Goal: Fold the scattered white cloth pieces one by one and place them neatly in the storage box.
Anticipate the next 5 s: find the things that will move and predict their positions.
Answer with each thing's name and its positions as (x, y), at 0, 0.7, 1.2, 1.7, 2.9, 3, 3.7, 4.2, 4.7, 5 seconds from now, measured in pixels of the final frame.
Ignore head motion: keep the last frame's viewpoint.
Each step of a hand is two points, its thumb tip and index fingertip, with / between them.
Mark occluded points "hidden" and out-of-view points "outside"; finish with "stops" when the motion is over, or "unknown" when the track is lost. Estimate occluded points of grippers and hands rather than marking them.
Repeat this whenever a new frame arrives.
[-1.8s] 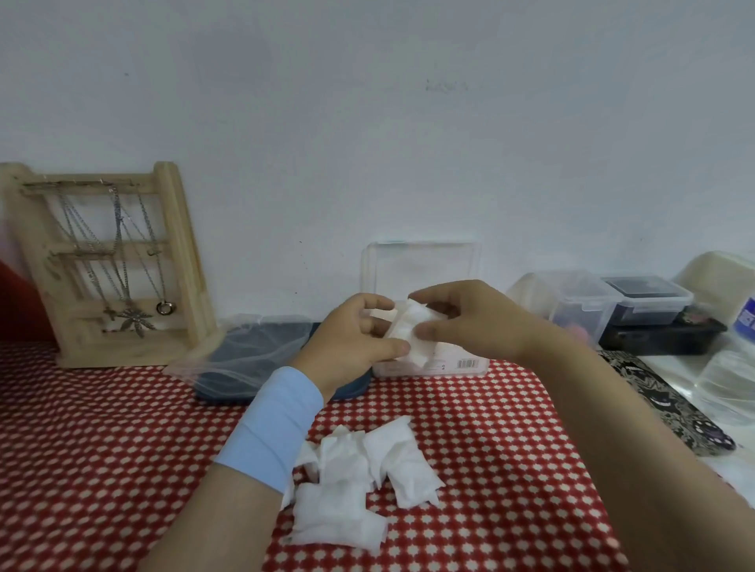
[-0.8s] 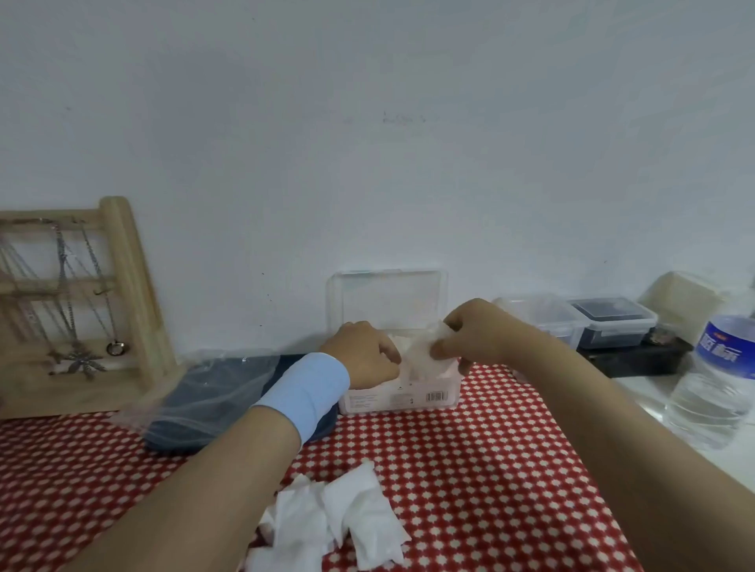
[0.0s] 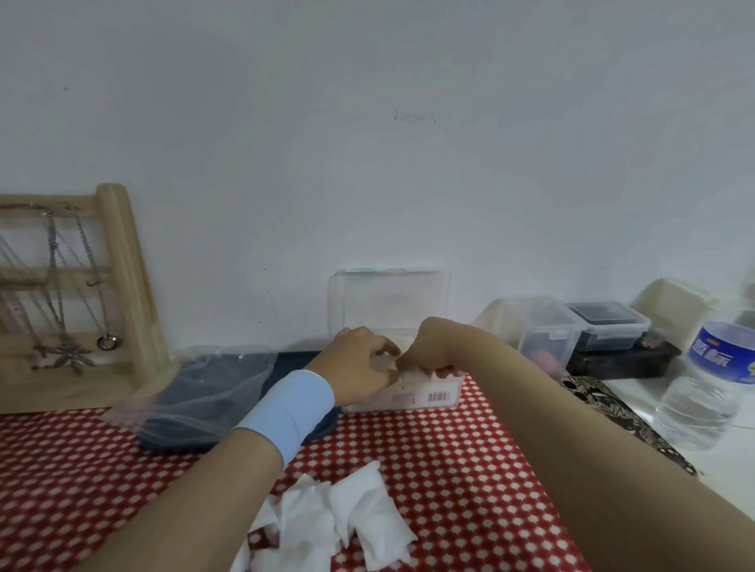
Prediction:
folded white cloth stack: hidden hidden hidden (331, 496) (325, 371) (328, 371) (363, 364) (366, 374) (352, 381) (349, 380)
small white cloth piece: hidden hidden hidden hidden (439, 464) (439, 464) (439, 464) (439, 464) (439, 464) (439, 439)
layered white cloth piece: hidden hidden (212, 552) (288, 511) (341, 463) stops
left hand: (399, 369)/(401, 347) (380, 360)/(379, 333) (322, 443)/(322, 432) (317, 547)/(312, 505) (321, 380)/(326, 366) (323, 379)/(327, 369) (346, 355)/(359, 359) (354, 348)/(365, 368) (353, 387)/(354, 377) (341, 369)/(345, 374)
right hand: (410, 368)/(431, 369) (390, 362)/(390, 350) (319, 440)/(306, 434) (331, 519)/(318, 478) (356, 459)/(351, 429) (356, 460)/(349, 445) (370, 354)/(374, 368) (367, 361)/(367, 358) (448, 438)/(397, 430) (422, 418)/(410, 411)

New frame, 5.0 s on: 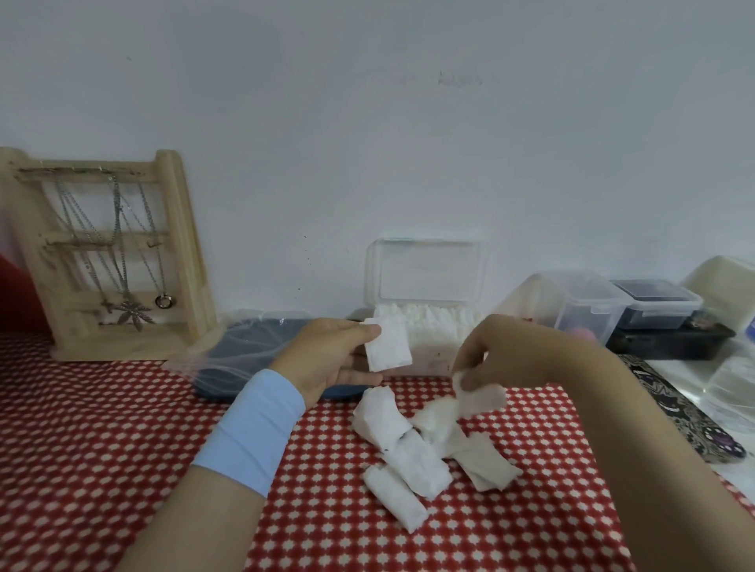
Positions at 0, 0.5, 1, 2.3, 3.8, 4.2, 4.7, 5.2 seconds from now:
folded white cloth stack: (388, 342) (394, 335) (400, 334) (368, 334) (393, 346) (383, 335) (393, 335) (397, 338)
small white cloth piece: (479, 395) (406, 336) (406, 334) hidden hidden hidden hidden hidden
small white cloth piece: (435, 416) (412, 390) (412, 390) (410, 391) (397, 342) hidden hidden hidden
small white cloth piece: (447, 438) (447, 438) (447, 438) (447, 438) (447, 438) (436, 424) (407, 330) (407, 334)
left hand: (380, 330)/(384, 337) (392, 325)/(404, 331) (396, 337)/(403, 334) (370, 341)/(367, 330) (393, 357)/(396, 338) (374, 322)/(381, 326) (385, 321)/(397, 322) (387, 307)/(401, 325)
right hand: (459, 382)/(446, 375) (403, 323)/(410, 327) (409, 313)/(413, 318) (404, 374)/(384, 372) (402, 315)/(406, 332) (425, 427)/(449, 414) (405, 340)/(408, 302) (403, 338)/(414, 309)

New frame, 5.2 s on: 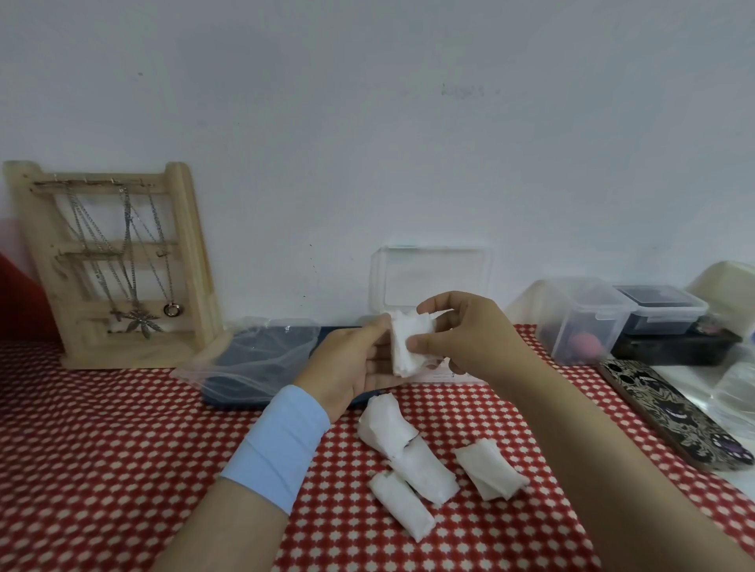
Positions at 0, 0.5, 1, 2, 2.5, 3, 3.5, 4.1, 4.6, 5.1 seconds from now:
folded white cloth stack: (402, 346) (405, 347) (397, 351) (402, 339) (399, 339) (399, 343) (419, 349) (494, 288) (478, 325) (460, 337)
rectangular white cloth piece: (491, 469) (491, 469) (462, 436) (416, 337) (410, 337) (425, 351) (425, 350) hidden hidden hidden
left hand: (392, 314)/(406, 332) (407, 354)/(409, 342) (389, 335)/(396, 339) (414, 360)/(419, 340) (398, 354)/(401, 330) (409, 373)/(414, 348) (419, 367)/(421, 344) (440, 296)/(448, 296) (456, 339)/(460, 339) (461, 339)/(459, 333)
right hand: (409, 345)/(419, 316) (424, 326)/(424, 333) (448, 429)/(442, 413) (412, 332)/(428, 303) (415, 317)/(411, 324) (420, 329)/(417, 325) (419, 334)/(414, 294) (496, 283)/(499, 288) (478, 316)/(492, 328) (479, 334)/(482, 325)

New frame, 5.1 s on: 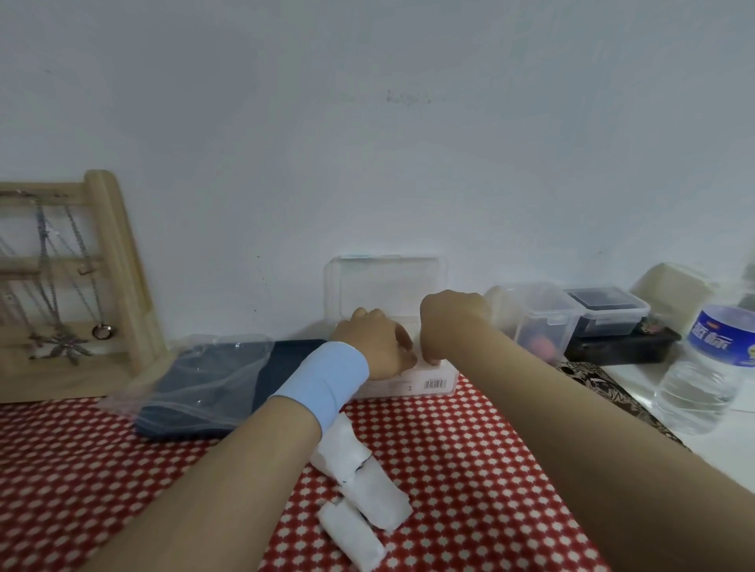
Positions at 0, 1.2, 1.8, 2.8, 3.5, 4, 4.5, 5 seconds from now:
layered white cloth piece: (340, 448) (340, 448) (341, 447) (339, 370) (345, 356) (341, 368) (335, 363) (344, 363)
left hand: (416, 351)/(416, 344) (379, 355)/(373, 322) (320, 393)/(325, 382) (328, 369)/(329, 361) (334, 353)/(342, 345) (333, 364)/(340, 360) (318, 364)/(322, 359) (325, 358)/(337, 359)
right hand: (435, 345)/(438, 336) (393, 365)/(389, 351) (319, 443)/(326, 417) (337, 357)/(356, 339) (342, 346)/(336, 347) (344, 339)/(343, 341) (363, 341)/(360, 344) (347, 355)/(349, 350)

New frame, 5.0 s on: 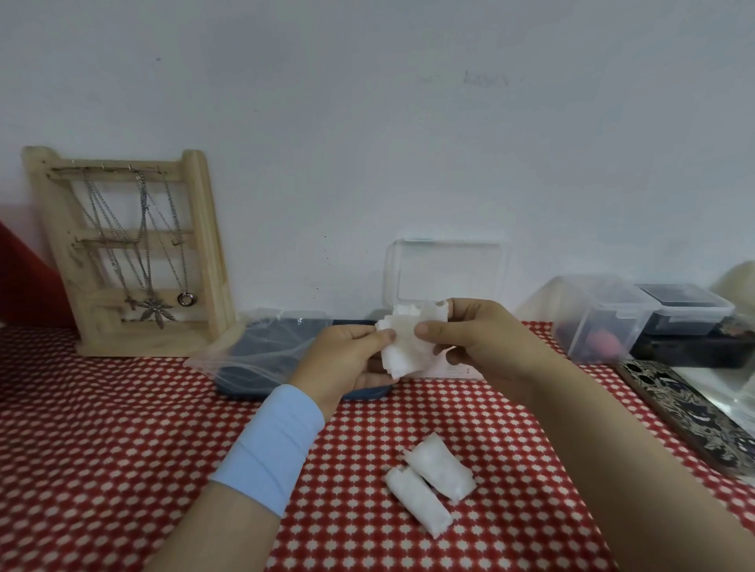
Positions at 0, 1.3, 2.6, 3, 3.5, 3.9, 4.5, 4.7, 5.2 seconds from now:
layered white cloth piece: (412, 340) (415, 359) (405, 346) (410, 357) (385, 341) (385, 339) (400, 342) (409, 343) (421, 352)
oblong white cloth piece: (440, 467) (440, 467) (421, 342) (412, 358) hidden hidden hidden hidden hidden
narrow folded white cloth piece: (419, 501) (419, 501) (419, 501) (419, 501) (417, 505) (411, 503) (420, 339) (417, 342) (422, 353)
left hand: (393, 334)/(402, 336) (409, 359)/(411, 347) (401, 321)/(408, 336) (403, 352)/(410, 347) (377, 333)/(379, 331) (379, 334)/(382, 330) (396, 335)/(401, 335) (397, 334)/(408, 337) (413, 350)/(420, 340)
right hand: (417, 331)/(417, 328) (415, 340)/(419, 344) (410, 342)/(426, 333) (409, 339)/(417, 353) (394, 506)/(407, 465) (395, 491)/(405, 473) (414, 327)/(421, 332) (408, 336)/(421, 335) (430, 341)/(426, 343)

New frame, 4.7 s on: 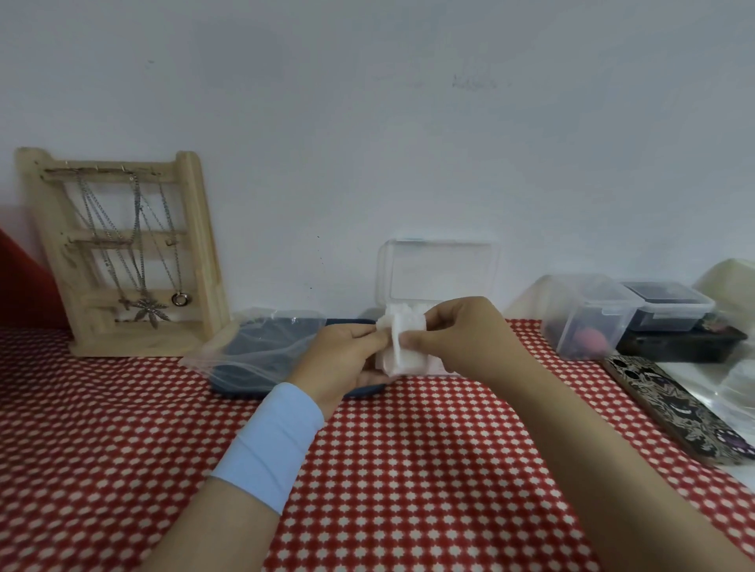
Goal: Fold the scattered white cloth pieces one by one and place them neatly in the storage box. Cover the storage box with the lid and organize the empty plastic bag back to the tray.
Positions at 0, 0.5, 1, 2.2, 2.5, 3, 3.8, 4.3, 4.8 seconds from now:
layered white cloth piece: (401, 341) (413, 350) (478, 297) (482, 325) hidden hidden hidden hidden hidden
clear hinged storage box lid: (439, 272) (439, 272) (439, 272) (439, 272) (439, 272) (439, 272) (439, 272) (447, 275) (440, 324)
left hand: (389, 332)/(399, 335) (404, 347)/(411, 338) (447, 290)/(438, 267) (463, 333)/(459, 334) (465, 331)/(452, 337) (445, 320)/(446, 297) (421, 296)/(414, 275) (388, 245)/(394, 242) (431, 341)/(426, 315)
right hand: (399, 333)/(411, 333) (421, 338)/(417, 341) (483, 297)/(480, 300) (480, 335)/(506, 327) (485, 336)/(498, 328) (495, 298)/(502, 323) (476, 287)/(473, 277) (512, 283)/(490, 252) (469, 347)/(461, 314)

